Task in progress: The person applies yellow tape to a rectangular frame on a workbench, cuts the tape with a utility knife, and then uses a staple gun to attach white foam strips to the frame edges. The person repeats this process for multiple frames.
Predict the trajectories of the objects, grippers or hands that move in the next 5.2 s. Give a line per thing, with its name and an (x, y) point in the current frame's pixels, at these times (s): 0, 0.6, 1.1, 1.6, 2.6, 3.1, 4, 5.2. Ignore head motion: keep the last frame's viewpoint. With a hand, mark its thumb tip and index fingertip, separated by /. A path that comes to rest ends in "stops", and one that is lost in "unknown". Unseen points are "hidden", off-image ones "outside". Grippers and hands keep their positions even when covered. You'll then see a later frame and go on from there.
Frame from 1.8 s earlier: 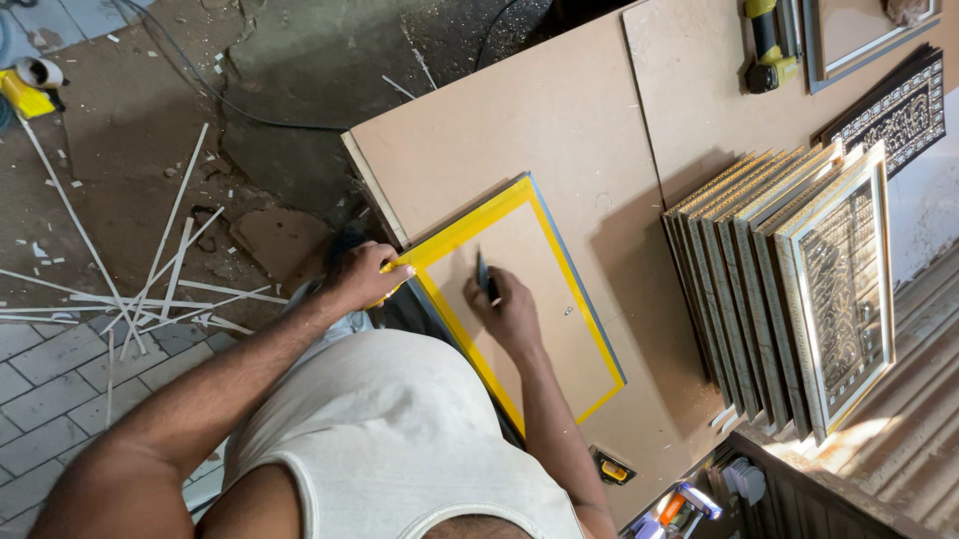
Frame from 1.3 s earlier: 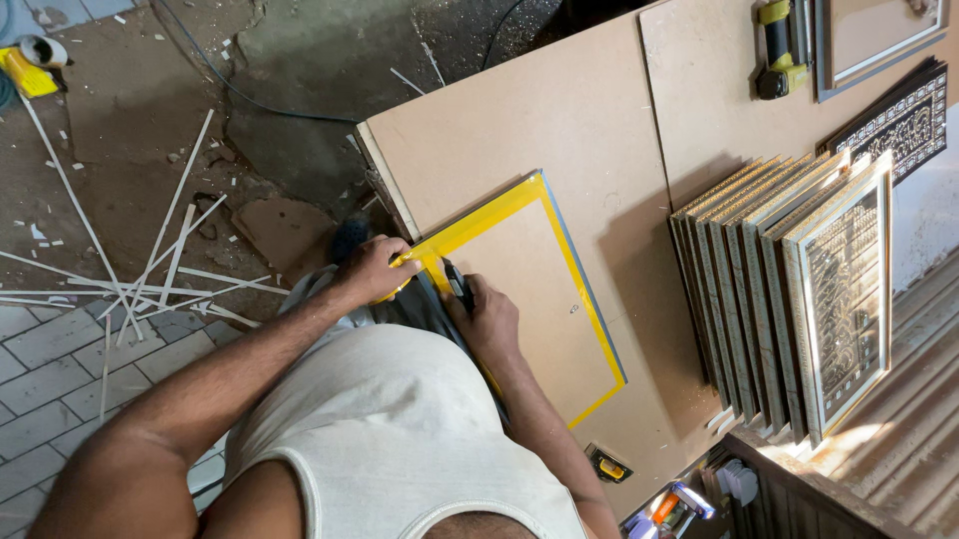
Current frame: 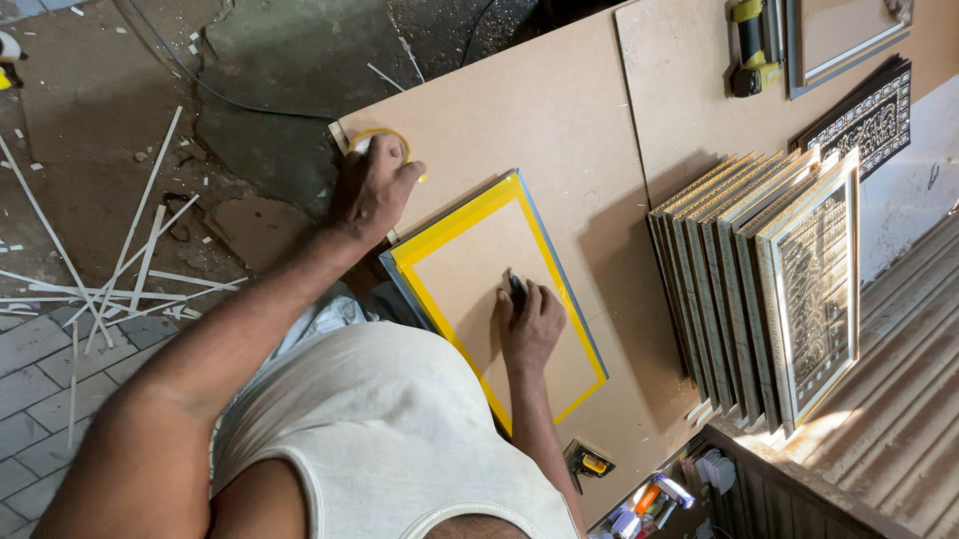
yellow-taped picture frame: (498, 307) (511, 306) (491, 315) (513, 310) (521, 362) (593, 460) (643, 413) (692, 433)
black utility knife: (515, 290) (579, 335) (638, 376) stops
white corner protector: hidden hidden hidden hidden hidden hidden outside (677, 478)
left hand: (419, 170)/(409, 157) (427, 266)/(424, 252) (418, 264)/(410, 256) (404, 269)/(399, 260) (459, 406)/(491, 392) (531, 438)/(552, 435) (666, 506)/(683, 503) (692, 492)/(713, 486)
right hand: (504, 296)/(527, 282) (466, 251)/(451, 232) (476, 223)/(475, 210) (496, 277)/(537, 251) outside (621, 535)/outside (639, 532)/(649, 535) (650, 472)/(654, 475)

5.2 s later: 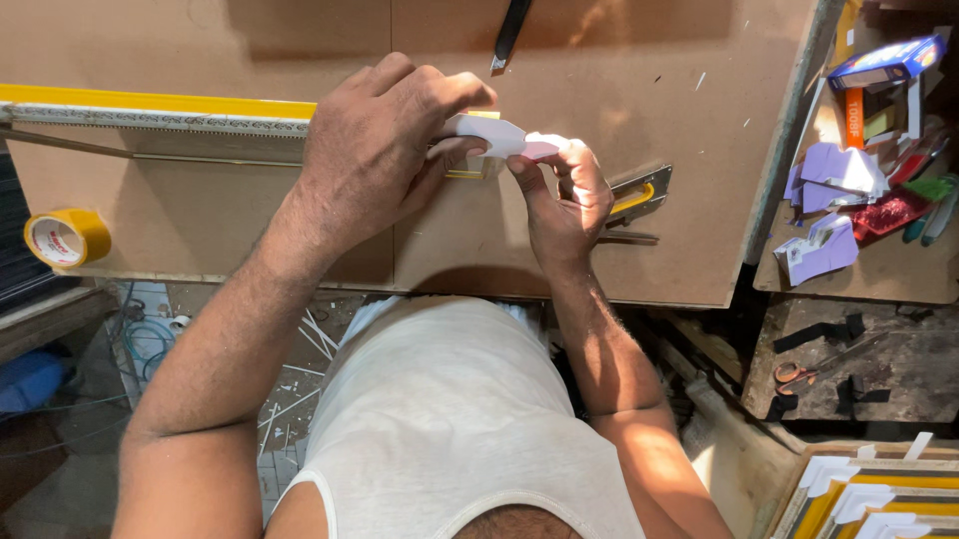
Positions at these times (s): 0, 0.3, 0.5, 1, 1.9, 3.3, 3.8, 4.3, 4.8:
yellow-taped picture frame: (225, 132) (221, 130) (213, 132) (197, 209) (284, 230) (285, 227) (265, 235) stops
metal staple gun with yellow grip: (635, 202) (635, 202) (635, 202) (635, 202) (635, 202) (513, 232) (512, 227) (492, 221) (492, 225)
white corner protector: (502, 138) (503, 128) (506, 143) (496, 235) (478, 212) (476, 200) (466, 195) (457, 189) (463, 194)
left hand: (484, 148)/(472, 103) (481, 146)/(472, 119) (486, 149)/(469, 125) (466, 249)/(468, 203) (413, 291)/(420, 212) (477, 229)/(468, 205) (465, 231)/(462, 201) stops
right hand: (512, 162)/(531, 155) (512, 159)/(534, 146) (512, 155)/(560, 150) (476, 241)/(500, 210) (496, 223)/(486, 220) (494, 249)/(508, 241) (494, 246)/(520, 238) (474, 233)/(503, 230) (475, 229)/(509, 230)

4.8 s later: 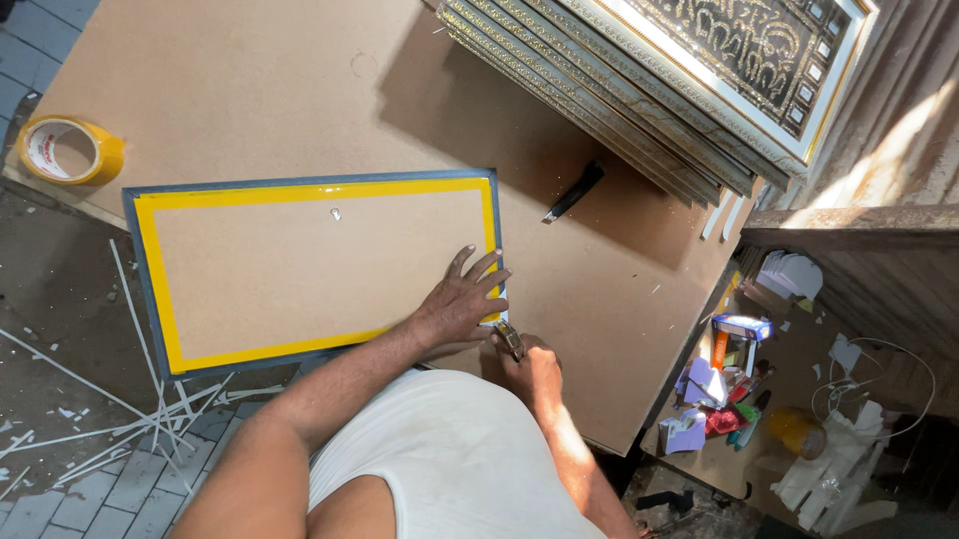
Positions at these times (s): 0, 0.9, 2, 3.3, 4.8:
yellow-taped picture frame: (318, 269) (339, 309) hidden outside (432, 496)
metal staple gun with yellow grip: (511, 341) (622, 381) stops
white corner protector: (501, 310) (527, 323) hidden hidden (553, 338)
white corner protector: hidden hidden hidden (726, 477) outside
left hand: (489, 333)/(496, 312) (185, 339)/(114, 304) unknown
right hand: (495, 339)/(514, 349) (497, 363)/(507, 340) (696, 379)/(712, 390) (695, 427)/(734, 411) outside

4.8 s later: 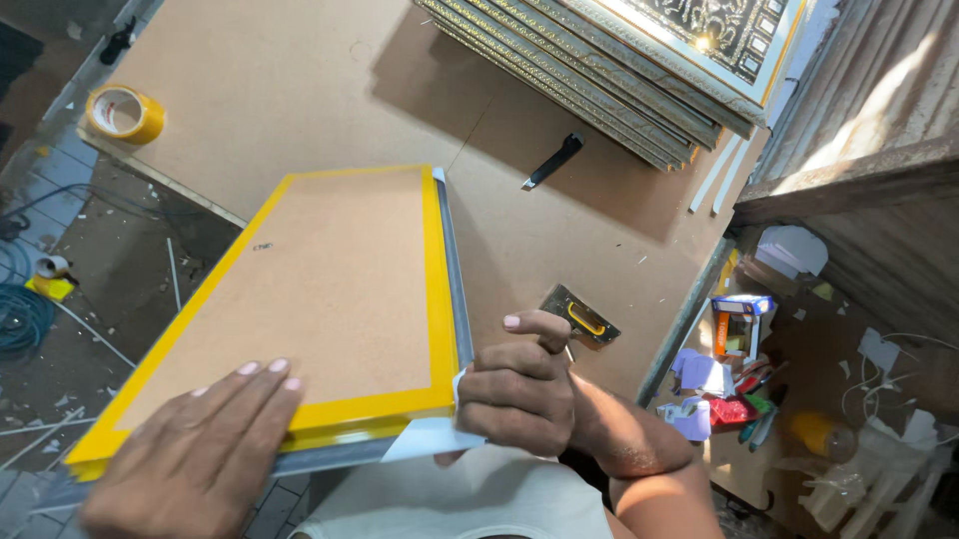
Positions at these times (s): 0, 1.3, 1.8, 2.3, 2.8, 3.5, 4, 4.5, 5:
yellow-taped picture frame: (322, 307) (329, 190) (341, 205) (335, 193) (337, 180) (288, 149) (381, 173) (341, 89) (286, 73)
metal staple gun with yellow grip: (580, 317) (561, 317) (490, 313) (482, 308) (564, 298) stops
white corner protector: (439, 175) hidden hidden hidden (359, 48) hidden hidden hidden hidden
white corner protector: (435, 434) (459, 289) (457, 289) (456, 285) (459, 291) hidden hidden hidden hidden
left hand: (265, 429)/(287, 369) (456, 309)/(454, 293) (456, 308)/(454, 291) (455, 307)/(455, 289) (318, 255)/(268, 241) (404, 183)/(385, 180) (403, 209)/(376, 168) (429, 174)/(424, 135) (442, 186)/(430, 158)
right hand: (437, 447)/(470, 408) (543, 339)/(563, 325) (481, 322)/(501, 322) (465, 313)/(486, 315) (501, 325)/(522, 300) (477, 251)/(476, 226) (665, 321)/(705, 325) (682, 349)/(688, 355) (662, 347)/(680, 358)

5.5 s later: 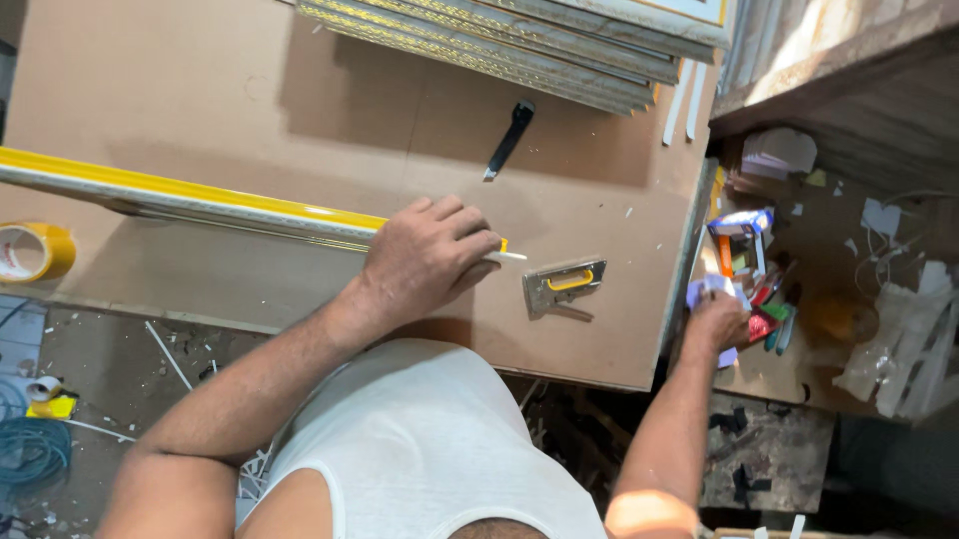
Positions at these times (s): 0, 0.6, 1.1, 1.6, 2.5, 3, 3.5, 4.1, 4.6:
yellow-taped picture frame: (225, 213) (307, 205) (293, 205) (224, 226) (248, 273) (260, 267) (271, 273) (268, 270) (252, 264)
metal staple gun with yellow grip: (562, 286) (562, 286) (562, 286) (562, 286) (562, 286) (562, 286) (542, 299) (479, 283) (515, 273)
white corner protector: (716, 289) (510, 232) (514, 228) (507, 277) (445, 263) stops
left hand: (491, 272)/(490, 248) (502, 242)/(500, 206) (501, 238)/(500, 220) (490, 287)/(489, 264) (327, 329)/(354, 278) (445, 281)/(442, 262) (449, 279)/(442, 265) (447, 280)/(444, 263) (318, 271)/(270, 240)
right hand: (703, 289)/(710, 291) (519, 251)/(540, 246) (514, 247)/(541, 239) (484, 285)/(508, 267) (461, 274)/(450, 268) (467, 289)/(450, 270) (530, 319)/(545, 292) (468, 293)/(485, 287) (480, 289)/(509, 273)

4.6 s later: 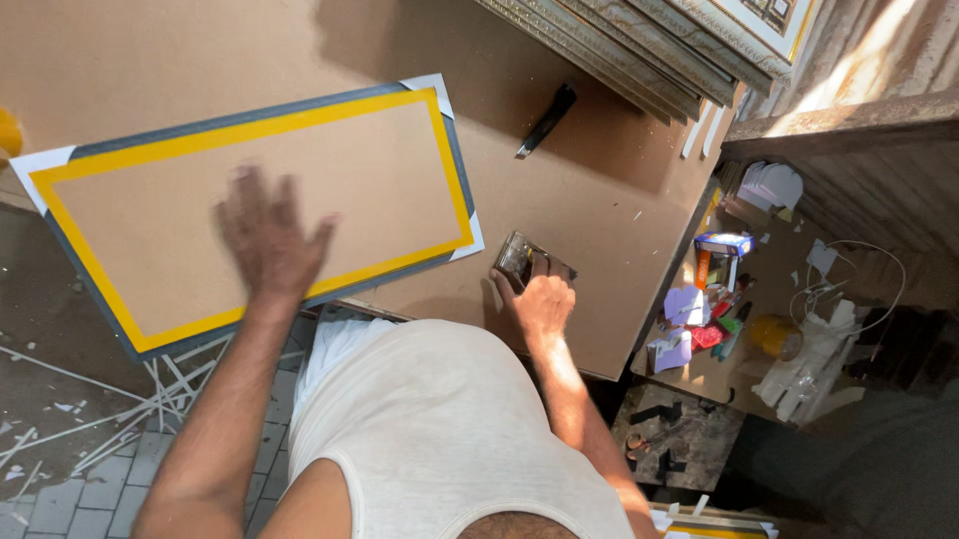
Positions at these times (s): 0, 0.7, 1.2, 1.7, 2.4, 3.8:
yellow-taped picture frame: (262, 210) (301, 367) (451, 396) (686, 440) outside (511, 455)
metal staple gun with yellow grip: (530, 262) (561, 274) stops
white corner protector: (39, 168) hidden hidden hidden outside hidden
white corner protector: (472, 243) hidden hidden hidden hidden (613, 295)
white corner protector: hidden hidden hidden (692, 312) (750, 315) outside
left hand: (334, 228)/(286, 186) outside/(273, 524) unknown
right hand: (496, 273)/(528, 262) (475, 270)/(471, 247) (672, 293)/(700, 294) (683, 313)/(692, 308) (786, 350)/(810, 330) outside

